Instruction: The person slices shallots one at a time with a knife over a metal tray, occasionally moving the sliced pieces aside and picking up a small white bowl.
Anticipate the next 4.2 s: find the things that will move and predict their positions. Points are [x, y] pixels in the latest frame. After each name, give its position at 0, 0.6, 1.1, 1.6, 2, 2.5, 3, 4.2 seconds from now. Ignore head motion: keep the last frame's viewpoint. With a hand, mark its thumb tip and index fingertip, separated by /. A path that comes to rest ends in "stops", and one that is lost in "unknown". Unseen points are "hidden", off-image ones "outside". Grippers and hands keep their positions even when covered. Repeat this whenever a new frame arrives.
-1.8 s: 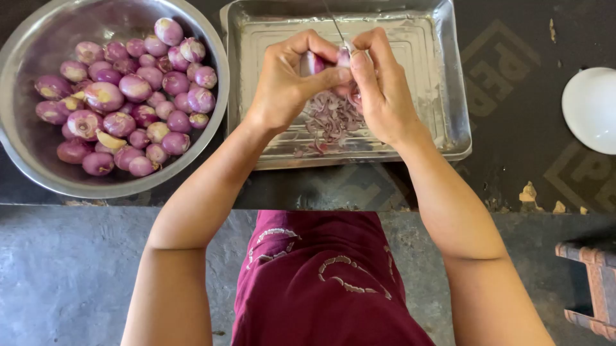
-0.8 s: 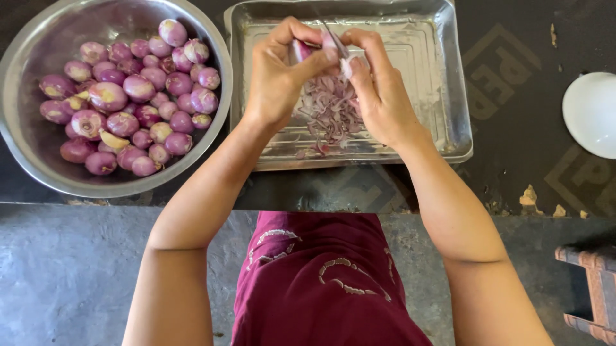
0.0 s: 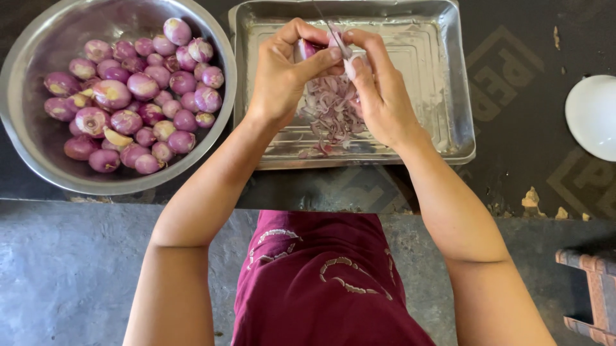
peeled purple shallot: [318, 47] [318, 53] [322, 63] [306, 52] [318, 67] [309, 52] [317, 51] [327, 66]
left hand: [335, 51]/[329, 42] [332, 54]/[329, 51] [337, 70]/[335, 66] [323, 55]/[319, 49] [339, 76]/[334, 71] [327, 53]/[323, 45] [335, 51]/[332, 45] [348, 67]/[347, 64]
right hand: [355, 60]/[347, 40] [355, 61]/[343, 53] [353, 64]/[342, 63] [342, 66]/[333, 55] [347, 60]/[344, 68] [350, 63]/[338, 45] [359, 60]/[346, 42] [359, 60]/[354, 58]

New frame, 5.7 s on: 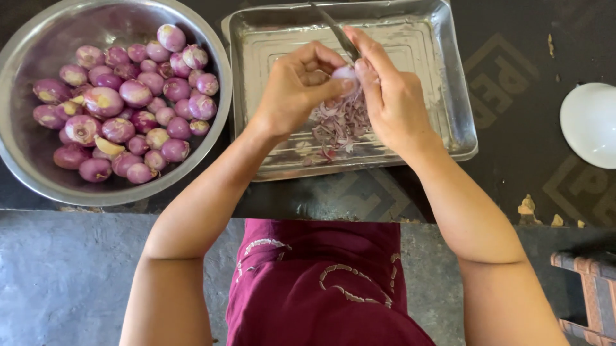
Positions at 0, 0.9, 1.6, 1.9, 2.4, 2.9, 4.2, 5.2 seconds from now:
small knife: [344, 40] [339, 45] [334, 44] [339, 43] [329, 50] [330, 50] [341, 34] [381, 34]
peeled purple shallot: [344, 79] [339, 71] [342, 75] [347, 83] [325, 60] [337, 72] [356, 97] [330, 50]
left hand: [346, 84]/[343, 68] [344, 82]/[337, 70] [344, 88]/[341, 73] [349, 94]/[345, 78] [332, 69]/[326, 51] [341, 81]/[331, 67] [356, 104]/[359, 88] [328, 61]/[327, 38]
right hand: [355, 66]/[350, 28] [356, 65]/[347, 36] [353, 68]/[348, 32] [354, 64]/[349, 28] [351, 71]/[347, 35] [351, 70]/[345, 43] [360, 58]/[353, 35] [359, 64]/[375, 22]

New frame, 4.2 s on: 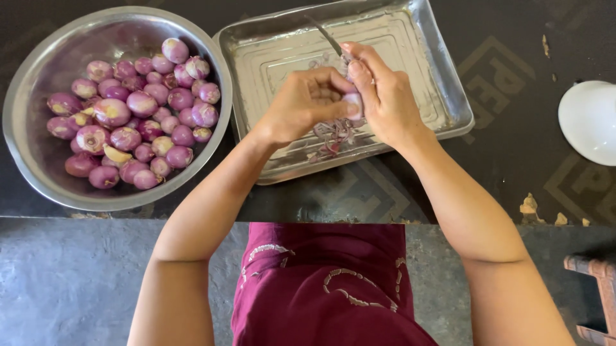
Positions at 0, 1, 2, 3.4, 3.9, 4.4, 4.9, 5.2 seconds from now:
small knife: [334, 44] [373, 43] [403, 54] [323, 56] [324, 61] [337, 52] [332, 57] [340, 56]
peeled purple shallot: [351, 104] [325, 60] [333, 70] [327, 59] [321, 65] [339, 77] [331, 70] [339, 76]
pale purple shallot skin: hidden hidden [364, 59] [424, 56] stops
left hand: [351, 110]/[354, 95] [323, 70]/[321, 49] [323, 76]/[337, 55] [326, 71]/[318, 53] [326, 73]/[319, 61] [344, 88]/[336, 72] [335, 77]/[330, 63] [340, 85]/[338, 73]
right hand: [353, 66]/[346, 45] [353, 72]/[367, 32] [380, 52]/[379, 54] [340, 78]/[342, 45] [345, 77]/[348, 64] [350, 74]/[354, 66] [350, 70]/[351, 69] [353, 71]/[354, 73]

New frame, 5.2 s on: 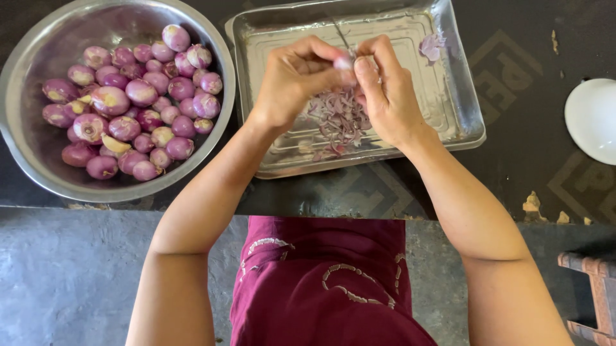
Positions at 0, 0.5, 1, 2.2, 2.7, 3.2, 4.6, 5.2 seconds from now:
peeled purple shallot: [344, 64] [333, 53] [350, 77] [354, 84] [332, 47] [344, 60] [338, 51] [344, 63]
left hand: [345, 74]/[343, 61] [336, 59]/[331, 48] [351, 88]/[349, 75] [349, 85]/[350, 75] [332, 54]/[322, 43] [343, 69]/[341, 59] [337, 56]/[334, 47] [336, 66]/[338, 58]
right hand: [359, 60]/[360, 62] [353, 66]/[349, 49] [356, 64]/[355, 59] [363, 59]/[358, 66] [350, 66]/[348, 41] [357, 66]/[352, 50] [356, 61]/[349, 50] [359, 63]/[350, 57]

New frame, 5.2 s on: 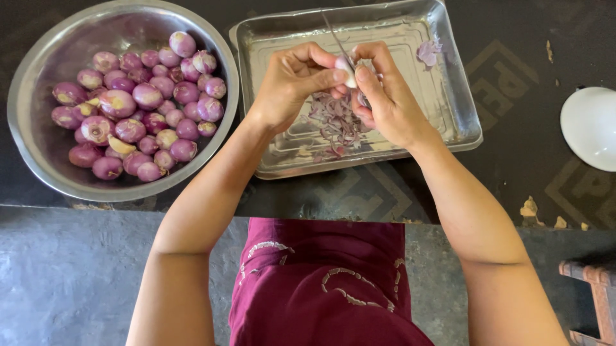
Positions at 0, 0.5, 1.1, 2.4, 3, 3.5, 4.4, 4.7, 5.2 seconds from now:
small knife: [344, 52] [332, 52] [330, 57] [334, 51] [335, 44] [343, 51] stops
peeled purple shallot: [345, 70] [329, 55] [328, 58] [334, 57] [338, 55] [339, 55] [343, 55] [343, 56] [351, 74]
left hand: [337, 73]/[339, 65] [330, 59]/[323, 49] [331, 66]/[321, 56] [332, 61]/[327, 53] [336, 61]/[332, 48] [338, 61]/[336, 51] [342, 64]/[341, 54] [339, 62]/[338, 55] [349, 82]/[345, 76]
right hand: [359, 71]/[350, 65] [349, 72]/[347, 52] [347, 78]/[338, 55] [353, 68]/[348, 43] [352, 67]/[347, 49] [354, 64]/[345, 52] [361, 68]/[352, 61] [361, 64]/[355, 59] [359, 66]/[358, 76]

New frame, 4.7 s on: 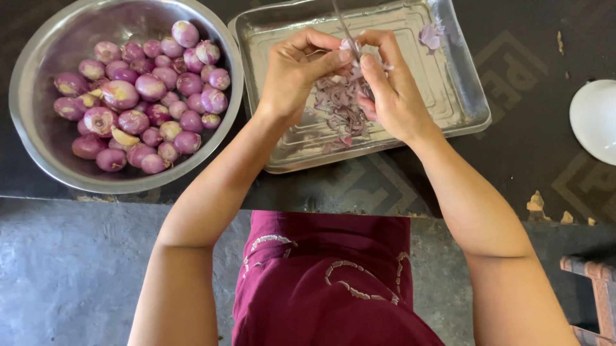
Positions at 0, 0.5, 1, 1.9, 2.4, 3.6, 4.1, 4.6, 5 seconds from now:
small knife: [350, 40] [350, 41] [342, 44] [343, 41] [347, 38] [345, 38] [343, 35] [359, 49] [406, 43]
peeled purple shallot: [346, 47] [355, 66] [339, 49] [340, 45] [351, 58] [349, 60] [348, 56] hidden hidden
left hand: [342, 53]/[341, 46] [353, 74]/[349, 68] [339, 58]/[333, 43] [335, 52]/[334, 50] [347, 67]/[346, 62] [349, 66]/[347, 65] [348, 65]/[346, 60] [349, 135]/[352, 115] [318, 129]/[320, 135]
right hand: [366, 55]/[360, 50] [363, 58]/[362, 68] [356, 63]/[347, 44] [357, 61]/[346, 48] [361, 55]/[362, 64] [358, 54]/[357, 61] [356, 54]/[359, 68] [370, 59]/[376, 57] [395, 71]/[400, 40]

